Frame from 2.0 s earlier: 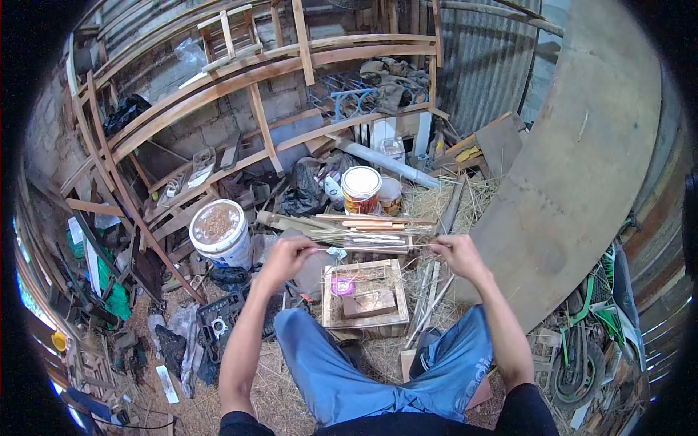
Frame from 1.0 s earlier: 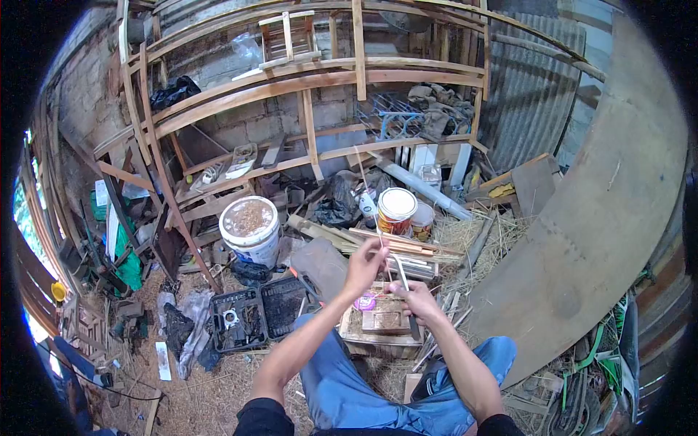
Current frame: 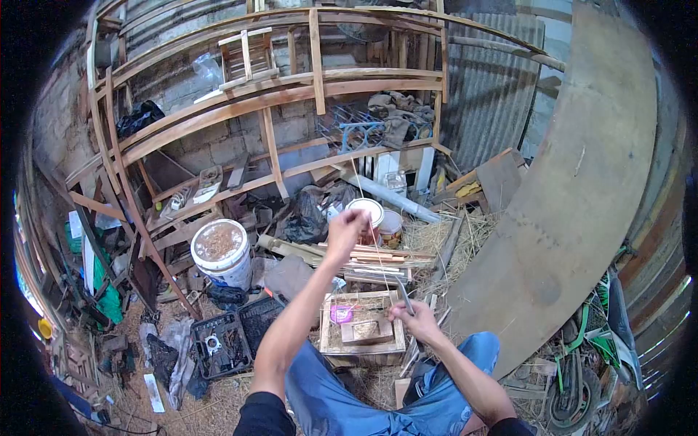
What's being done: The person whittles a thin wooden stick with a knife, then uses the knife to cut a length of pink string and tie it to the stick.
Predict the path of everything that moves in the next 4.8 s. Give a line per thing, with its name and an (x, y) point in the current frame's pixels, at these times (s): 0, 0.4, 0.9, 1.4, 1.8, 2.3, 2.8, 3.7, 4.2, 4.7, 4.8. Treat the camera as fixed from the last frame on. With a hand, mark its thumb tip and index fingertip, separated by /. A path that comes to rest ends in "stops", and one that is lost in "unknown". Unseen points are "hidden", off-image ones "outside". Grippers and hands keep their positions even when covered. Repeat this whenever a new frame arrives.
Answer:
thin wooden stick: (371, 231) (388, 219) (385, 231) (400, 245) (367, 258) (382, 272) (363, 274) (363, 269) (367, 270) (344, 276) (356, 275)
knife with dark handle: (410, 308) (415, 302) (414, 250) (436, 249) (471, 248) (454, 259) (451, 258) (442, 254) (439, 258) (475, 253) (457, 264)
left hand: (366, 210)/(369, 211) (390, 211)/(392, 213) (388, 231)/(390, 230) (393, 250)/(392, 247) (362, 263)/(360, 260) (383, 272)/(385, 269) (369, 271)/(370, 269) (367, 272)/(370, 269) (364, 274)/(372, 267) (337, 280)/(343, 273) (352, 278)/(360, 272)
right hand: (394, 308)/(393, 309) (396, 300)/(396, 300) (411, 229)/(399, 227) (432, 227)/(413, 232) (470, 226)/(457, 228) (450, 231)/(433, 242) (448, 240)/(436, 231) (439, 234)/(425, 228) (437, 232)/(418, 238) (476, 231)/(467, 241) (449, 243)/(440, 248)

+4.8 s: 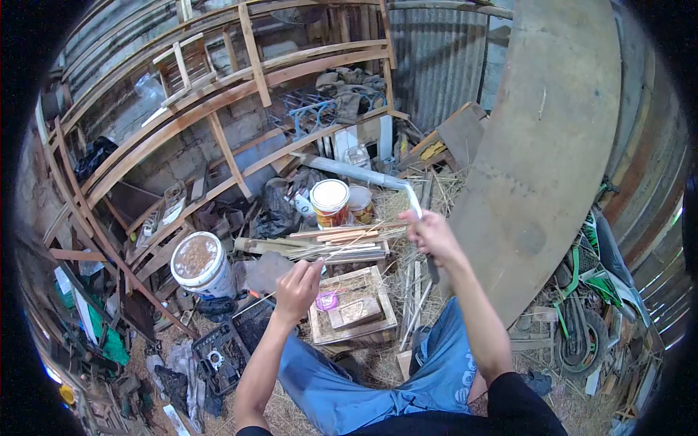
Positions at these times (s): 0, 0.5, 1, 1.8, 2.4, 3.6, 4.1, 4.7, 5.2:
thin wooden stick: (320, 263) (322, 263) (309, 277) (349, 279) (349, 277) (311, 306) (335, 295) (325, 294) (309, 284)
knife with dark handle: (423, 231) (389, 242) (447, 215) (384, 265) (371, 275) (434, 248) (368, 283) (379, 275) (416, 260)
left hand: (317, 267)/(322, 259) (317, 267)/(325, 258) (306, 274)/(306, 272) (350, 281)/(347, 279) (345, 279)/(343, 277) (318, 303)/(317, 303) (340, 292)/(336, 292) (338, 289)/(342, 281) (311, 286)/(307, 286)
right hand: (409, 210)/(402, 217) (384, 219)/(369, 221) (445, 197)/(437, 196) (381, 247)/(370, 253) (366, 262)/(352, 258) (435, 224)/(422, 234) (358, 272)/(348, 275) (370, 257)/(358, 265) (407, 240)/(395, 248)

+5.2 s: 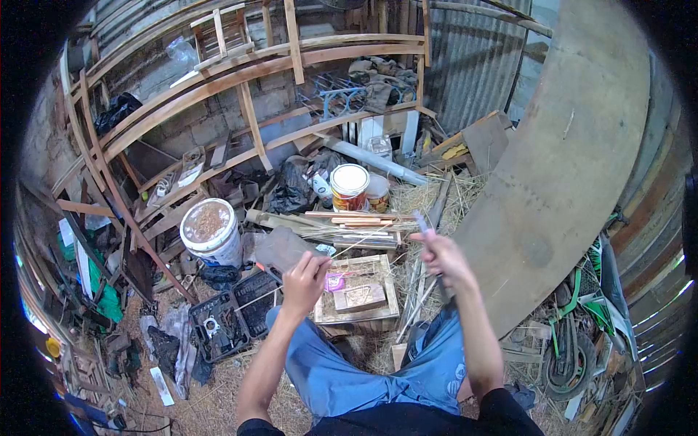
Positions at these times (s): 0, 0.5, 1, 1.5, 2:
thin wooden stick: (327, 259) (361, 254) (374, 258) (365, 227) (371, 251)
knife with dark handle: (433, 251) (420, 240) (421, 247) (414, 250) (423, 248)
left hand: (329, 262)/(325, 261) (326, 271)/(324, 269) (331, 277)/(330, 273) (321, 261)/(319, 262) (323, 270)/(319, 268)
right hand: (428, 230)/(415, 237) (423, 218)/(408, 220) (419, 228)/(407, 237) (409, 233)/(396, 235) (416, 220)/(404, 233)

